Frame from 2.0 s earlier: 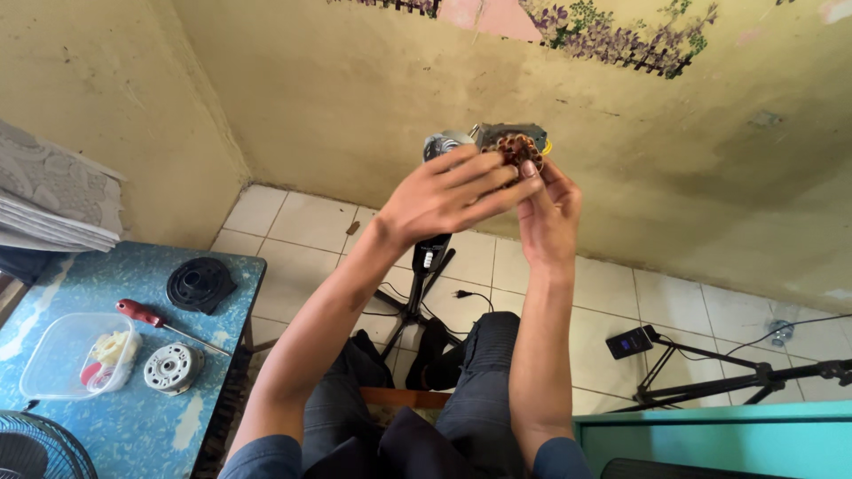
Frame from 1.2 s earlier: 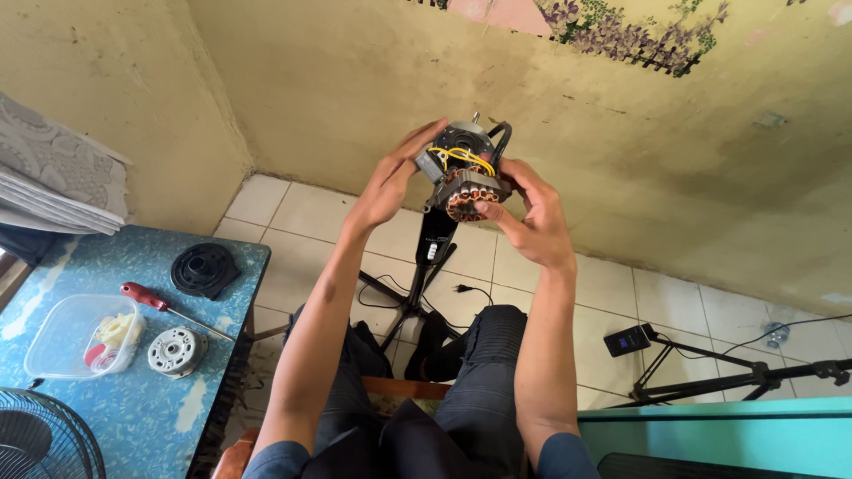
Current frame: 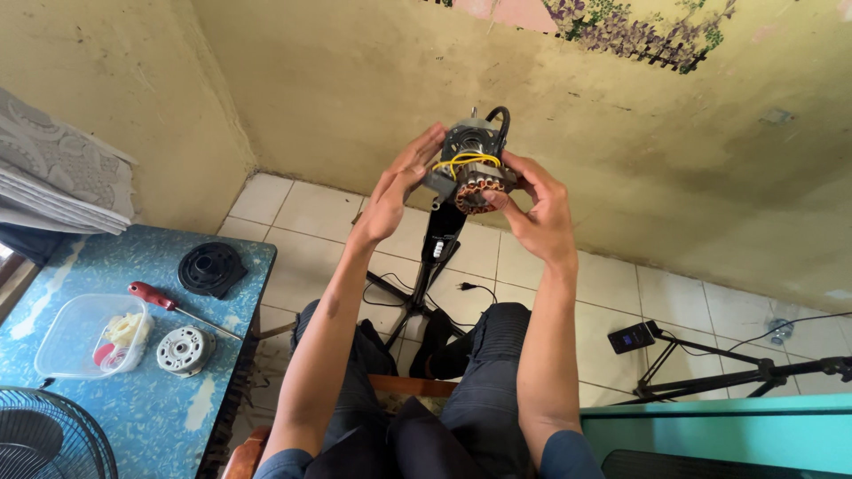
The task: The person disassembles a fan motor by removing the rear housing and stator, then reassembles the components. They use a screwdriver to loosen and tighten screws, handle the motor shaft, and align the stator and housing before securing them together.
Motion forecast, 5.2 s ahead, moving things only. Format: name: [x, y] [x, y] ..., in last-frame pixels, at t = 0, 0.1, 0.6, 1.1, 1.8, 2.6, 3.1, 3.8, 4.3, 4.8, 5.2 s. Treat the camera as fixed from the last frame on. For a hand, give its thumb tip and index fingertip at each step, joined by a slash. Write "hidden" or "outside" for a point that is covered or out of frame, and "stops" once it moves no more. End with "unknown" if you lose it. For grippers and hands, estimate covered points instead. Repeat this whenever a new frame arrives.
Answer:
copper-wound stator with yellow wires: [479, 185] [480, 182] [480, 182] [483, 176] [482, 168] [481, 159] [484, 159] [479, 160] [472, 161] [470, 159] [474, 154]
left hand: [419, 168]/[437, 127] [433, 167]/[439, 127] [454, 191]/[449, 164] [461, 201]/[445, 133] [466, 189]/[458, 137] [464, 179]/[465, 127] [469, 177]/[465, 126] [443, 144]/[461, 120] [444, 125]/[458, 115] [443, 122]/[452, 121] [446, 122]/[454, 122]
right hand: [483, 195]/[499, 154] [487, 192]/[502, 151] [481, 193]/[495, 150] [484, 186]/[497, 144] [488, 169]/[497, 138] [489, 159]/[501, 139] [499, 164]/[505, 139] [499, 161]/[504, 138] [487, 163]/[499, 141] [484, 163]/[498, 143] [490, 154]/[499, 139]

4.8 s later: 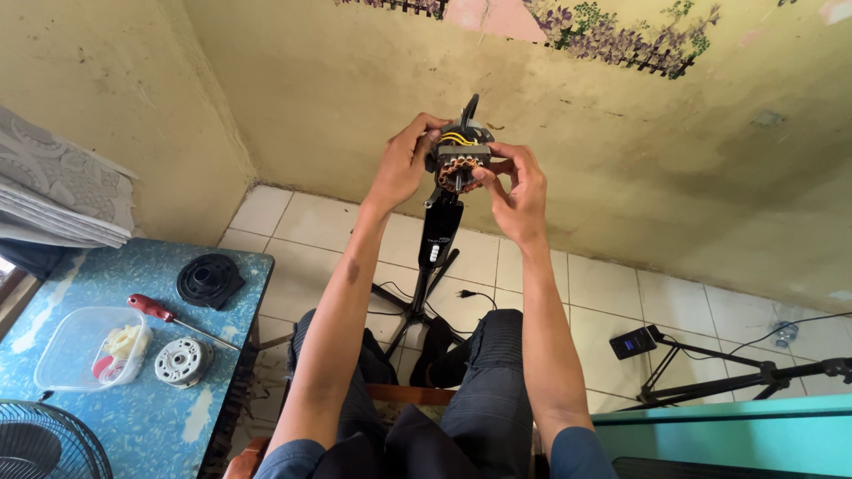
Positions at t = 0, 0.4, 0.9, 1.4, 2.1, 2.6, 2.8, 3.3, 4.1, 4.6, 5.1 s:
rotor with steel shaft: [459, 180] [459, 180] [459, 180] [459, 180] [459, 180] [459, 180] [459, 180] [459, 180] [459, 180] [470, 179] [480, 178]
left hand: [434, 130]/[443, 128] [437, 130]/[444, 129] [437, 128]/[444, 127] [464, 183]/[452, 119] [459, 175]/[449, 121] [457, 176]/[449, 123] [452, 166]/[445, 121] [462, 170]/[454, 120] [472, 196]/[452, 114] [468, 188]/[445, 118] [456, 178]/[437, 151]

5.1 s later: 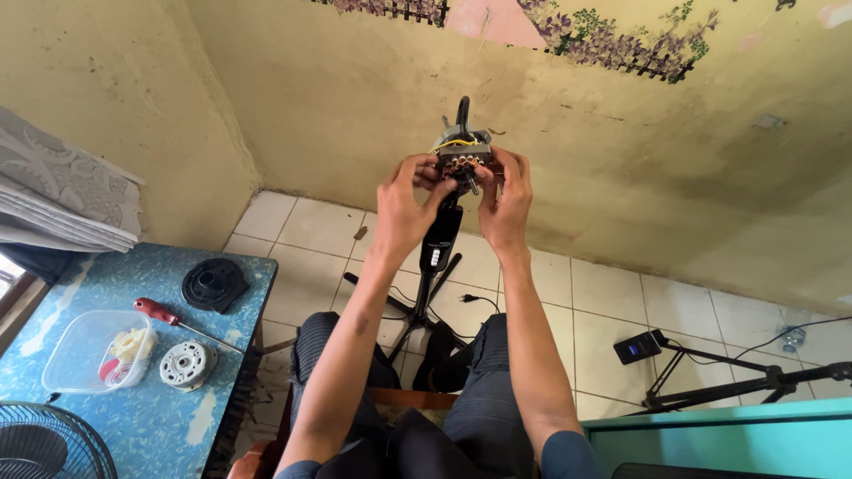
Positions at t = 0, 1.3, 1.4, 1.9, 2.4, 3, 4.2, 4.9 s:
right hand: [487, 167]/[492, 147] [475, 192]/[459, 208] [478, 191]/[465, 208] [474, 187]/[472, 206] [479, 184]/[480, 203] [482, 180]/[485, 202] [473, 194]/[485, 156] [473, 197]/[482, 173]

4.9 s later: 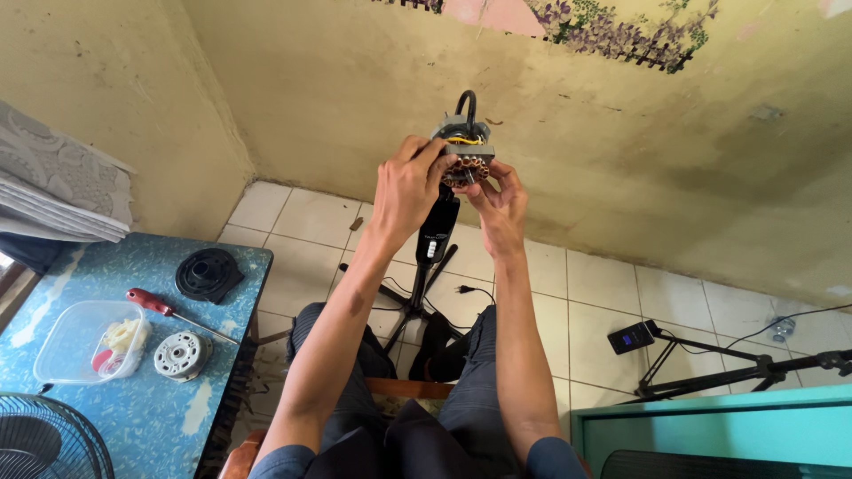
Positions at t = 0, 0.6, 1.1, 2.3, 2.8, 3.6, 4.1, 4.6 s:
left hand: [449, 157]/[444, 144] [452, 150]/[447, 136] [456, 155]/[450, 142] [460, 166]/[453, 150] [455, 171]/[449, 155] [461, 193]/[418, 118] [458, 192]/[435, 134] [456, 190]/[440, 125]
right hand: [472, 187]/[481, 162] [480, 182]/[487, 158] [482, 186]/[486, 158] [479, 187]/[487, 158] [487, 185]/[488, 173] [483, 182]/[487, 169] [481, 181]/[488, 171] [480, 170]/[484, 154]

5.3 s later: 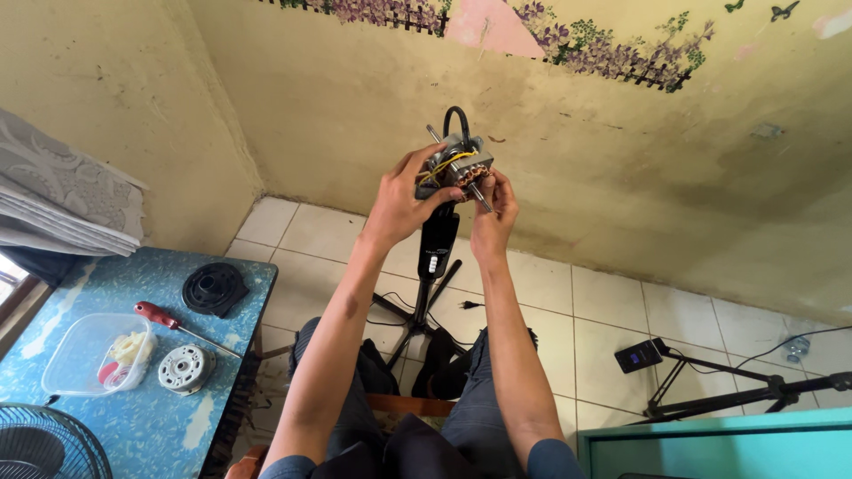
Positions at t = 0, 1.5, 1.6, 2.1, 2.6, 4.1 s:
rotor with steel shaft: [478, 194] hidden hidden hidden hidden [453, 188]
left hand: [458, 192]/[439, 146] [465, 200]/[458, 180] [449, 185]/[430, 156] [459, 192]/[444, 140] [452, 181]/[440, 143] [437, 171]/[430, 141]
right hand: [490, 177]/[482, 167] [473, 184]/[483, 155] [480, 180]/[482, 156] [483, 204]/[482, 159] [474, 173]/[483, 159] [460, 186]/[479, 166]

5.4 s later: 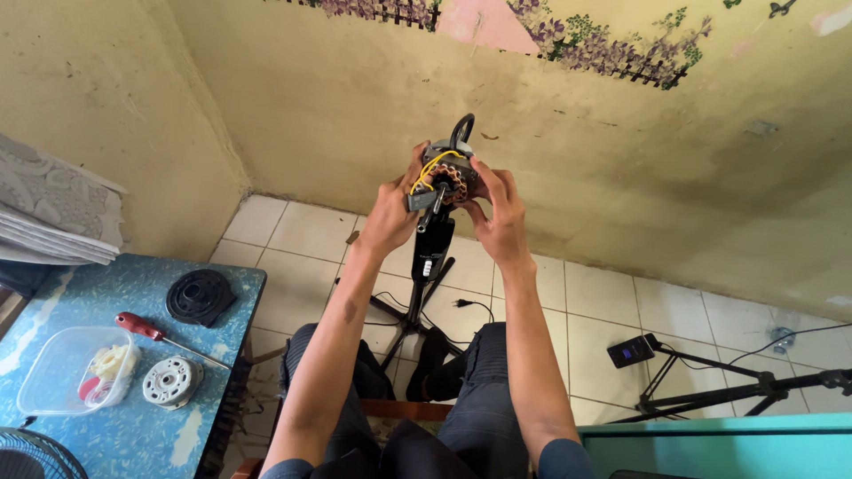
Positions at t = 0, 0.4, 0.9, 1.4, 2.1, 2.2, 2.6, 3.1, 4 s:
copper-wound stator with yellow wires: [447, 180] [448, 180] [451, 177] [456, 177] [481, 166] [481, 166] [479, 165] [472, 178] [476, 195]
rotor with steel shaft: [439, 198] [442, 197] [451, 198] [463, 200] [500, 162] [500, 163] [502, 173] hidden hidden
left hand: [432, 184]/[426, 141] [433, 180]/[425, 143] [424, 206]/[427, 143] [436, 203]/[428, 155] [461, 194]/[451, 186] [462, 192]/[451, 183] [465, 182]/[444, 147] [441, 173]/[436, 148] [435, 196]/[454, 172]
right hand: [461, 202]/[475, 160] [463, 202]/[476, 157] [464, 199]/[478, 158] [466, 201]/[482, 155] [463, 203]/[470, 180] [466, 203]/[471, 181] [468, 189]/[477, 167] [449, 200]/[483, 175] [447, 210]/[490, 193]

